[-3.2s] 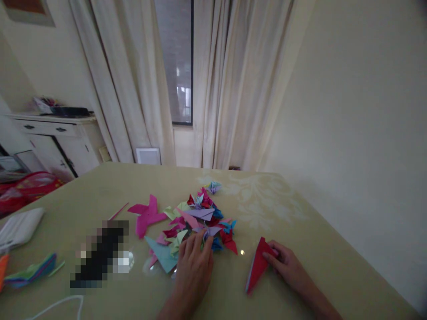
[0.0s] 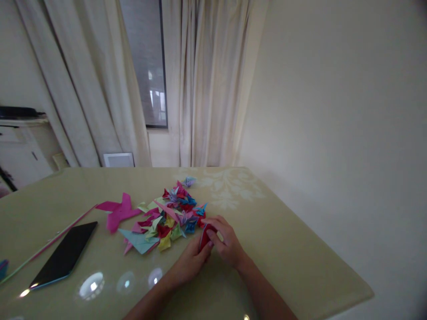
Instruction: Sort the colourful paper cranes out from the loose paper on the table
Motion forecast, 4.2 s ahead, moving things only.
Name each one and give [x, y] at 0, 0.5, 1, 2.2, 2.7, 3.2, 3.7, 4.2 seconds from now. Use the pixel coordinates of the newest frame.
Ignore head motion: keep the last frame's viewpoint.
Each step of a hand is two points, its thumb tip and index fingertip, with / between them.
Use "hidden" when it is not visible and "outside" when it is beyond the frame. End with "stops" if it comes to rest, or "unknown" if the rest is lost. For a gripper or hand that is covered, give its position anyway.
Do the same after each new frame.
red folded paper triangle: [207, 236] [207, 235] [220, 220] [236, 207] [235, 210] [227, 214] [214, 225] [209, 227]
pink folded paper triangle: [169, 212] [169, 212] [169, 212] [169, 212] [169, 212] [158, 197] [207, 220] [218, 218]
right hand: [210, 230]/[202, 223] [214, 227]/[213, 228] [227, 212]/[229, 212] [241, 206]/[247, 206] [243, 208]/[248, 208] [235, 211]/[239, 211] [218, 224]/[224, 222] [214, 224]/[216, 216]

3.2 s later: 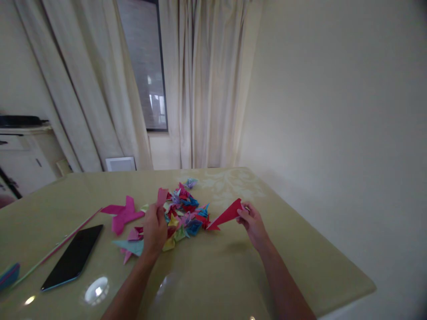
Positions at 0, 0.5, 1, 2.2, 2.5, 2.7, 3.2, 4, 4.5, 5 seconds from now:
red folded paper triangle: [229, 213] [217, 225] [213, 227] [252, 259] stops
pink folded paper triangle: [161, 198] [209, 220] [220, 217] hidden hidden hidden hidden hidden hidden hidden
red paper crane: [206, 223] [206, 223] [206, 223] [206, 223] [208, 220] [225, 199] [236, 199] stops
lavender paper crane: [187, 218] [187, 218] [187, 218] [187, 218] [187, 218] [195, 213] [209, 203] [227, 191] [250, 200] [250, 200]
left hand: [163, 208]/[167, 210] [209, 230]/[211, 226] [210, 235]/[212, 230] [184, 224]/[188, 218] [185, 226]/[191, 220] [191, 232]/[199, 226] [193, 232]/[198, 225] [197, 234]/[201, 221] [193, 237]/[198, 224] [194, 238]/[196, 229]
right hand: [236, 210]/[241, 210] [220, 223]/[226, 221] [216, 223]/[218, 216] [226, 223]/[223, 216] [212, 213]/[209, 215] [228, 195]/[227, 198] [234, 192]/[233, 187] [232, 188]/[231, 190] [250, 194]/[248, 190] [203, 217]/[203, 211]

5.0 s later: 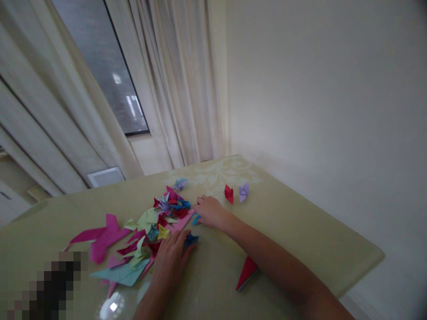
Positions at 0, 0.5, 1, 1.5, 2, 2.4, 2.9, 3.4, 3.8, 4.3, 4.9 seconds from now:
pink folded paper triangle: [183, 221] [183, 221] [183, 221] [183, 221] [194, 229] [176, 221] [200, 258] [255, 248] [256, 259] [252, 268] [244, 274]
blue paper crane: [196, 219] [218, 203] stops
darker blue paper crane: [191, 239] [198, 240] [192, 236] [218, 218] [226, 223] stops
pale green paper crane: [172, 247] [172, 247] [172, 247] [172, 247] [172, 247] [172, 247] [172, 247] [172, 247] [172, 247] [172, 247] [185, 246]
left hand: [191, 244]/[191, 234] [193, 243]/[197, 243] [188, 237]/[191, 233] [181, 238]/[183, 226] [185, 239]/[187, 238] [180, 232]/[189, 236] [228, 275]/[231, 267] [243, 281]/[242, 265] [234, 274]/[235, 273] [231, 267]/[233, 268] [177, 240]/[179, 233]
right hand: [197, 219]/[197, 212] [217, 192]/[216, 190] [195, 231]/[194, 233] [227, 210]/[222, 213] [228, 211]/[223, 211] [193, 222]/[189, 203] [214, 274]/[216, 269] [263, 236]/[269, 244] [267, 243]/[269, 235] [260, 247]/[265, 249] [262, 245]/[260, 240]

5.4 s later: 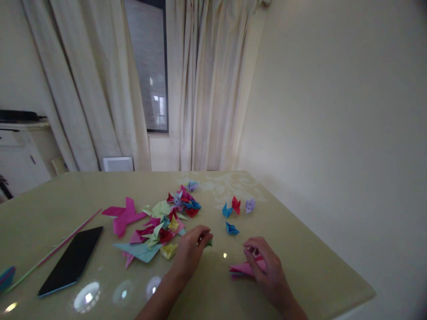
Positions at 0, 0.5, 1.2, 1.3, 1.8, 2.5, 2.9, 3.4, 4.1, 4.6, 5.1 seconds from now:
light pink folded paper triangle: [179, 227] [179, 227] [179, 227] [179, 227] [179, 227] [179, 227] [179, 227] [195, 229] [215, 231] [217, 234] [260, 249]
light blue folded paper triangle: [182, 232] [182, 232] [182, 232] [182, 232] [182, 232] [182, 232] [182, 232] [182, 232] [182, 232] [182, 232] [202, 236]
pale green paper crane: [207, 241] [213, 232] [240, 223] stops
yellow paper crane: [173, 224] [173, 224] [185, 218] [188, 217] [189, 223] [219, 231] [247, 215] [248, 218] [248, 222] stops
left hand: [209, 233]/[211, 232] [202, 224]/[201, 226] [180, 222]/[182, 219] [184, 221]/[186, 218] [186, 230]/[188, 228] [205, 240]/[211, 232] [199, 242]/[204, 233] [191, 230]/[189, 228] [207, 235]/[209, 228] [203, 239]/[211, 236] [194, 237]/[197, 228]
right hand: [247, 248]/[242, 245] [216, 231]/[214, 231] [238, 220]/[239, 217] [229, 221]/[230, 218] [219, 227]/[219, 228] [223, 222]/[225, 224] [251, 217]/[252, 219] [244, 213]/[243, 213] [215, 234]/[207, 228] [217, 231]/[218, 229] [273, 254]/[273, 267]

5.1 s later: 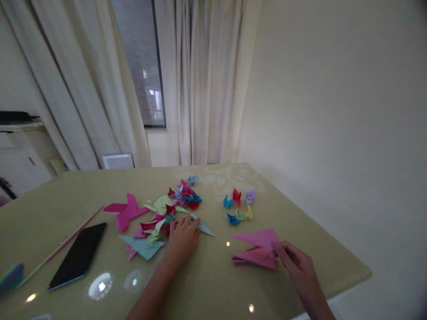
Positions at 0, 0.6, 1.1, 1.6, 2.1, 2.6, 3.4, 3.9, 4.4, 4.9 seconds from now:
light pink folded paper triangle: [261, 238] [258, 247] [267, 245] [267, 245] [267, 245] [267, 245] [267, 245] [258, 235] [262, 246] [265, 244]
light blue folded paper triangle: [204, 228] [204, 229] [198, 211] [233, 218] [239, 220] [273, 243] [271, 247] [266, 244] [277, 259] [269, 252]
left hand: [196, 229]/[199, 221] [197, 226]/[199, 228] [197, 213]/[199, 214] [216, 225]/[215, 224] [217, 227]/[216, 225] [237, 260]/[240, 241] [238, 262]/[242, 261] [240, 263]/[244, 263] [234, 258]/[236, 245] [238, 263]/[240, 256]
right hand: [273, 242]/[274, 255] [270, 250]/[278, 258] [215, 224]/[215, 210] [216, 223]/[215, 226] [222, 218]/[221, 218] [270, 235]/[272, 247] [258, 243]/[258, 248] [255, 239]/[259, 246] [265, 243]/[269, 255] [263, 239]/[264, 247]

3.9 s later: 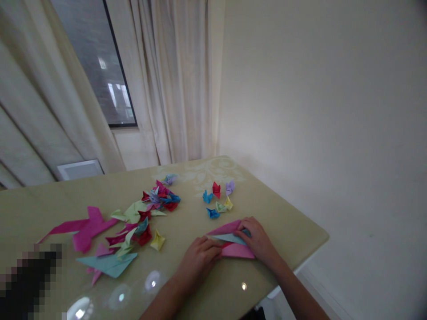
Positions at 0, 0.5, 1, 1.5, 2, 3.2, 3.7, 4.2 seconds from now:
pink folded paper triangle: [237, 252] [229, 244] [233, 253] [225, 254] [225, 254] [225, 254] hidden hidden
light pink folded paper triangle: [228, 228] [232, 239] [234, 236] hidden hidden hidden hidden hidden
light blue folded paper triangle: [231, 238] [240, 252] [232, 246] [241, 242] stops
yellow paper crane: [157, 240] [157, 240] [157, 240] [176, 236] [196, 232] [239, 211] stops
dark red paper crane: [144, 236] [144, 236] [144, 236] hidden hidden [190, 226] [191, 225] [201, 224]
left hand: [221, 256]/[226, 254] [216, 252]/[217, 239] [219, 257]/[221, 249] [162, 232]/[162, 233] [188, 231]/[193, 229] [193, 238]/[198, 236] [193, 247]/[201, 243] [187, 238]/[197, 228]
right hand: [234, 229]/[239, 235] [242, 231]/[248, 241] [241, 227]/[242, 235] [244, 226]/[241, 221] [193, 239]/[189, 226] [208, 212]/[207, 213] [196, 226]/[192, 221] [202, 220]/[199, 219]

